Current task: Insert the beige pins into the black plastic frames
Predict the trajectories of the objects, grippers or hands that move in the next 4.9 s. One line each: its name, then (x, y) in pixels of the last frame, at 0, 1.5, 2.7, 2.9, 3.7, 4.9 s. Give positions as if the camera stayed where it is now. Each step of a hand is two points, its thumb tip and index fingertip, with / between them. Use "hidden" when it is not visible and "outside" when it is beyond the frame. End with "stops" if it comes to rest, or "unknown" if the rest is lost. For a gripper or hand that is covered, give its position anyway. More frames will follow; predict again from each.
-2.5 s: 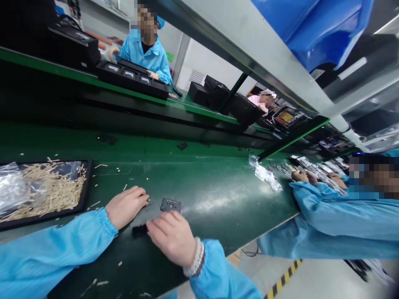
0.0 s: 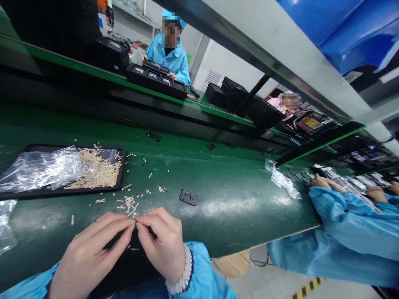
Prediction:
black plastic frame: hidden hidden (164, 221) (164, 222) (162, 226) (119, 218)
small beige pin piece: (135, 220) (99, 206) (113, 215) (114, 209) (178, 206) (128, 239)
left hand: (128, 230)/(132, 229) (95, 208)/(95, 215) (109, 218)/(111, 219) (110, 212)/(110, 214) (159, 232)/(162, 219) (129, 212)/(119, 212)
right hand: (140, 219)/(134, 221) (124, 189)/(121, 194) (122, 210)/(112, 216) (130, 201)/(126, 207) (176, 207)/(180, 216) (129, 238)/(133, 247)

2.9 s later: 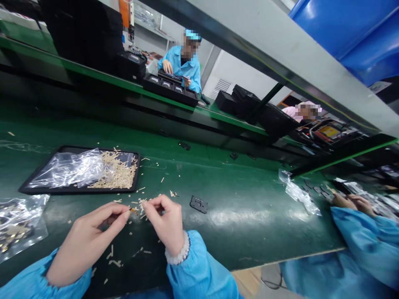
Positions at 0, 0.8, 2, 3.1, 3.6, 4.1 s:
black plastic frame: (178, 227) (174, 231) (139, 220) (148, 219) stops
small beige pin piece: (133, 210) (191, 212) (145, 241) (148, 237) (153, 238) hidden
left hand: (129, 212)/(128, 215) (171, 237)/(174, 224) (146, 215)/(135, 214) (150, 213)/(143, 216) unknown
right hand: (146, 203)/(143, 210) (190, 213)/(193, 223) (146, 240)/(150, 249) (151, 242)/(151, 250) (156, 239)/(148, 245) (153, 253)/(142, 252)

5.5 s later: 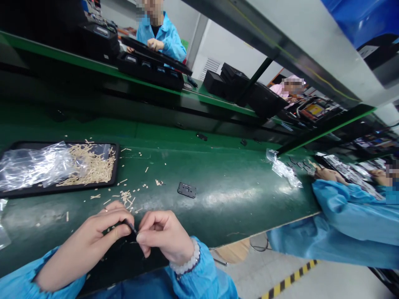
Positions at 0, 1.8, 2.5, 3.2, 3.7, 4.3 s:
black plastic frame: (130, 229) (191, 128) (198, 130) (219, 135) stops
small beige pin piece: hidden (162, 182) (156, 188) (147, 197) (133, 210) (124, 217)
left hand: (133, 222)/(128, 234) (128, 202)/(133, 194) (157, 184)/(161, 189) (146, 199)/(148, 197) (129, 208)/(132, 202) (127, 217)/(125, 223)
right hand: (134, 240)/(143, 237) (189, 131)/(191, 128) unknown

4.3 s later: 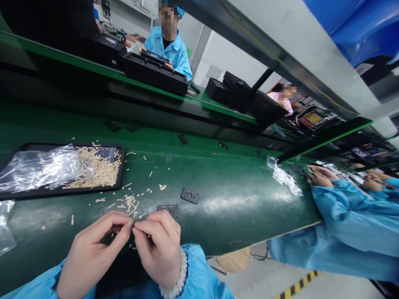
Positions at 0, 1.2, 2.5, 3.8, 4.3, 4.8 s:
black plastic frame: (168, 211) (168, 211) (168, 211) (138, 222) (119, 218) (119, 218)
small beige pin piece: (133, 223) (123, 219) (133, 216) (160, 226) (129, 239) (130, 238)
left hand: (135, 223)/(131, 229) (122, 223)/(120, 225) (131, 219)/(130, 221) (145, 213)/(140, 212) (133, 211)/(119, 214) (134, 210)/(120, 214)
right hand: (139, 225)/(134, 228) (128, 221)/(122, 221) (132, 218)/(131, 217) (158, 227)/(159, 233) (129, 241)/(134, 247) (129, 240)/(134, 247)

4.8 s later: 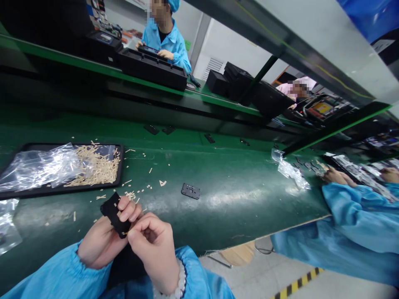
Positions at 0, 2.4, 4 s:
black plastic frame: (116, 214) (117, 215) (124, 214)
left hand: (132, 206)/(119, 210) (121, 209)/(117, 212) (129, 210)/(124, 208)
right hand: (127, 236)/(132, 243) (137, 229)/(137, 238) (138, 244)/(123, 243)

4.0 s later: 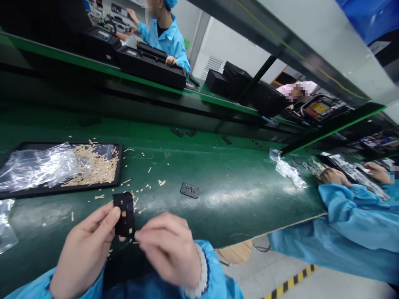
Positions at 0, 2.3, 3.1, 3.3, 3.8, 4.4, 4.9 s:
black plastic frame: hidden (140, 196) (195, 130) (197, 132) (223, 134) stops
black plastic frame: (191, 133) (191, 133) (182, 169) (180, 177) (176, 192) (169, 213) (169, 213)
left hand: (128, 210)/(123, 208) (126, 229)/(145, 213) (131, 206)/(141, 197) (152, 187)/(154, 191) (159, 182)/(162, 184) (163, 187)/(165, 179) (157, 184)/(154, 183)
right hand: (137, 244)/(123, 243) (138, 213)/(142, 211) (194, 134)/(197, 132) (196, 136)/(199, 133) (177, 199)/(178, 190) (166, 186)/(163, 181) (163, 180)/(164, 182)

